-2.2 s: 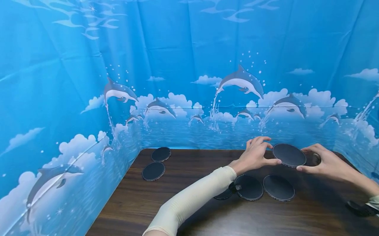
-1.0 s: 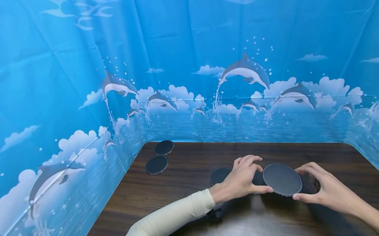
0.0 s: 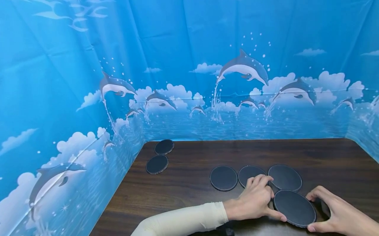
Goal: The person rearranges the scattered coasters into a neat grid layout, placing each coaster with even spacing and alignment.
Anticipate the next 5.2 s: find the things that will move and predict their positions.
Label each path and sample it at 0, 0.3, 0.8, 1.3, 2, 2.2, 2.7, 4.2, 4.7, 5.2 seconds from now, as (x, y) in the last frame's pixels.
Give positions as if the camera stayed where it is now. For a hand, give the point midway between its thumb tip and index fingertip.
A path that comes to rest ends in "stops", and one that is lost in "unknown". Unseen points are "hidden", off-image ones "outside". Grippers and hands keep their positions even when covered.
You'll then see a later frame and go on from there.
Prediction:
left hand: (274, 211) (274, 216) (271, 218) (272, 217) (272, 219) (272, 219) (254, 196) (171, 160) (160, 166) (148, 168)
right hand: (301, 208) (302, 210) (301, 209) (303, 209) (302, 210) (302, 209) (288, 194) (215, 169) (190, 166) (173, 170)

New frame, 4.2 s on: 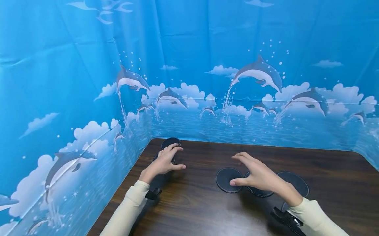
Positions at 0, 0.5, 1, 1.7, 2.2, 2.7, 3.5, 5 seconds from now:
round black coaster: (164, 161) (164, 161) (164, 161) (164, 161) (164, 161) (164, 162) (171, 157) (224, 159)
left hand: (179, 157) (168, 163) (156, 164) (152, 162) (151, 163) (152, 163) (158, 158) (209, 160)
right hand: (226, 169) (200, 164) (182, 168) (167, 169) (166, 166) (166, 168) (174, 161) (229, 163)

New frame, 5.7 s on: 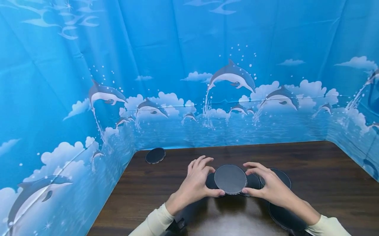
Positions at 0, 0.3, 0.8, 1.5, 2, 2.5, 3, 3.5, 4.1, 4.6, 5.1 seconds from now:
round black coaster: (230, 179) (239, 190) (247, 204) (249, 212) stops
left hand: (215, 183) (224, 195) (232, 209) (232, 216) (232, 220) (235, 220) (235, 220) (234, 221) (231, 213) (219, 189) (194, 169)
right hand: (239, 182) (249, 193) (257, 206) (258, 214) (259, 216) (256, 211) (256, 211) (257, 212) (257, 207) (247, 193) (226, 173)

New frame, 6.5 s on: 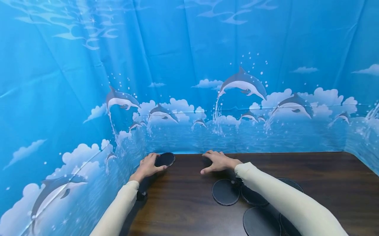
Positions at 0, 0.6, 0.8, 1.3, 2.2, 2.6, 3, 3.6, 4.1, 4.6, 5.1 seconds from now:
round black coaster: (165, 160) (165, 160) (165, 160) (165, 161) (168, 160) (173, 156) (183, 150) (203, 155) (216, 170) (222, 185) (228, 198)
left hand: (159, 161) (156, 164) (156, 162) (156, 163) (158, 163) (163, 160) (172, 153) (190, 157) (202, 172) (208, 188) (213, 202)
right hand: (197, 162) (182, 165) (178, 164) (173, 161) (171, 162) (176, 155) (185, 150) (208, 157) (223, 175) (230, 191) (235, 205)

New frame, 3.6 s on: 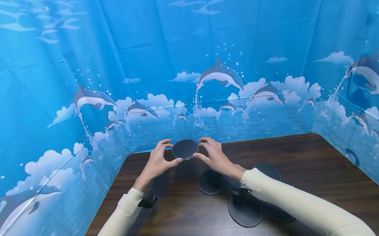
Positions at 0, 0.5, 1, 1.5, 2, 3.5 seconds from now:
round black coaster: (185, 149) (199, 163) (205, 177) (212, 190) (211, 206) (212, 210)
left hand: (173, 153) (186, 167) (192, 182) (199, 195) (198, 212) (199, 215)
right hand: (190, 151) (207, 167) (214, 182) (219, 195) (219, 210) (216, 211)

